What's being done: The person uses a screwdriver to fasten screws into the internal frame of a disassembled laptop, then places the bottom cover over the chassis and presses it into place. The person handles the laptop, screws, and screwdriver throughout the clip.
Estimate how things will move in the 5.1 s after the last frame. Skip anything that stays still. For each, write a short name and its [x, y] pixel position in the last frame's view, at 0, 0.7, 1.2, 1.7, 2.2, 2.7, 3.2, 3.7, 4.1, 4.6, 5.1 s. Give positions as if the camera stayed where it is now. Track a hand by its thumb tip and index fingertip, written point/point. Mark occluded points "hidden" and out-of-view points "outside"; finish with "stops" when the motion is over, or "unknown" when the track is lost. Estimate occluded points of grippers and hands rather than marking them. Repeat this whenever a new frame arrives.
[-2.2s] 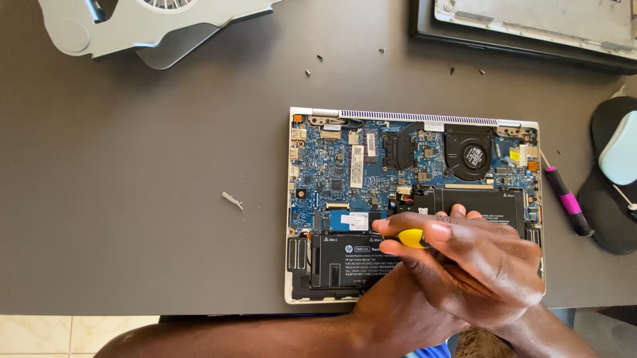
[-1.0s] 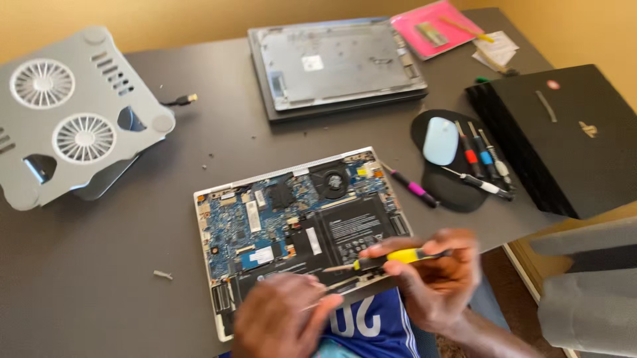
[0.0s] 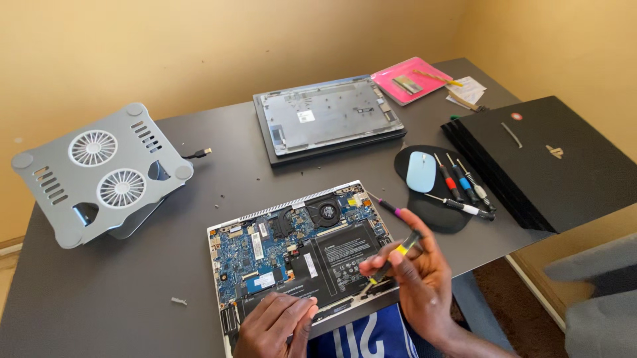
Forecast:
yellow and black screwdriver: [396, 256] hidden hidden hidden [396, 252] [423, 256] [438, 249] [542, 163] [555, 186] [553, 197] [498, 208]
silver laptop bottom cover: [329, 115] [318, 116] [327, 117] [194, 298] [261, 200] [277, 255] [288, 248] [337, 179] [318, 239] [320, 277] [347, 333]
left hand: [314, 312]/[309, 303] [313, 304]/[307, 297] [314, 309]/[310, 300] [294, 314]/[291, 282] [185, 304]/[192, 278] [194, 301]/[205, 284] [167, 286]/[193, 270] [66, 273]/[120, 194] outside/[75, 296] [2, 349]/[66, 326] outside/[83, 348]
right hand: [400, 253]/[404, 213] [329, 154]/[318, 143] [351, 150]/[333, 134] [384, 314]/[370, 296] [356, 253]/[363, 270] [401, 234]/[398, 249] [420, 229]/[390, 209] [549, 120]/[488, 121] [579, 128]/[493, 144] [567, 139]/[480, 184] [527, 148]/[501, 202]

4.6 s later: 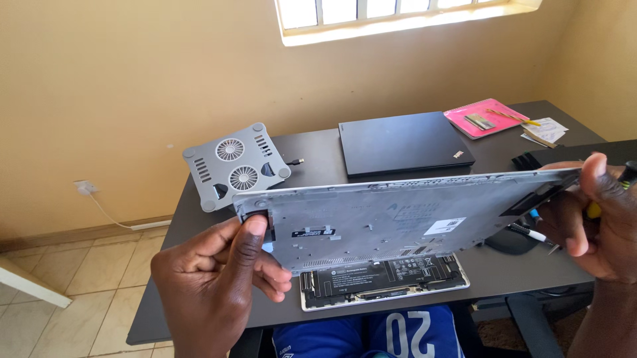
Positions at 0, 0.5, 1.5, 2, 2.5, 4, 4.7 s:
yellow and black screwdriver: [595, 209] [550, 221] [492, 236] [494, 268] [489, 272] [482, 265] [456, 279]
silver laptop bottom cover: [398, 219] [412, 271] [369, 218] [374, 248] [374, 251] [372, 245] [366, 244]
left hand: [257, 222]/[268, 227] [267, 233]/[277, 237] [298, 250]/[288, 219] [306, 270]/[300, 250] [309, 274]/[298, 254] [307, 269]/[298, 253] [346, 293]/[344, 281]
right hand: [604, 161]/[530, 196] [586, 174]/[564, 225] [455, 236]/[455, 223] [456, 266]/[467, 254] [455, 267]/[463, 250] [452, 259]/[458, 245] [439, 278]/[434, 264]

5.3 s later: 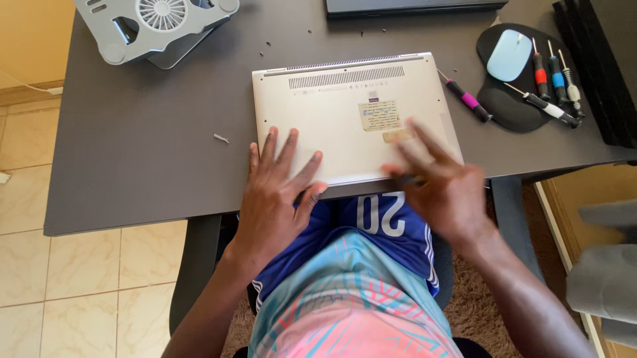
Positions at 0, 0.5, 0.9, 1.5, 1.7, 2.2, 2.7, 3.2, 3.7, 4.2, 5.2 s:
yellow and black screwdriver: [412, 182] [448, 140] [491, 145] [487, 118] [489, 117] [479, 118] [478, 117] [476, 124] [477, 126] [472, 130] [437, 179]
silver laptop bottom cover: [353, 121] [350, 119] [355, 126] [359, 117] [353, 109] [345, 107] [348, 109] [351, 119] [354, 122] [355, 114] [358, 130]
left hand: [326, 186]/[323, 156] [314, 175]/[305, 138] [298, 156]/[268, 124] [272, 132]/[255, 111] [264, 127]/[255, 103] [269, 131]/[255, 103] [272, 141]/[261, 108] [275, 152]/[264, 116] [277, 153]/[269, 124] [296, 185]/[271, 120] [319, 204]/[328, 192]
right hand: [391, 172]/[398, 142] [406, 150]/[443, 112] [443, 133]/[459, 118] [456, 112]/[455, 110] [456, 107]/[451, 103] [445, 110]/[444, 108] [442, 111]/[443, 105] [441, 122]/[446, 112] [441, 123]/[448, 108] [425, 147]/[438, 108] [377, 198]/[366, 188]

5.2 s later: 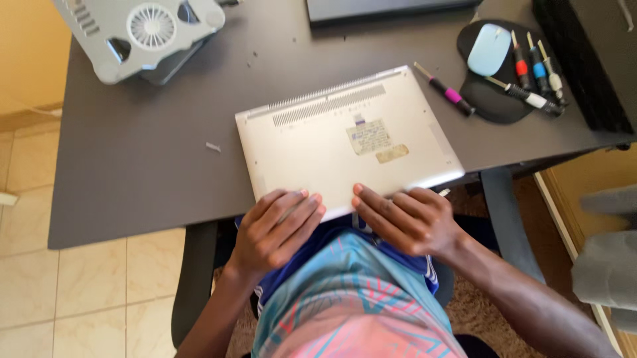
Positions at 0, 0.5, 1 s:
yellow and black screwdriver: [423, 185] [400, 218] [401, 217]
silver laptop bottom cover: [346, 142] [364, 147] [365, 145]
silver laptop chassis with circuit board: [346, 143] [364, 150] [364, 148]
left hand: [312, 213]/[320, 201] [313, 200]/[317, 186] [319, 204]/[308, 181]
right hand: [368, 205]/[357, 196] [380, 195]/[378, 174] [382, 188]/[380, 172]

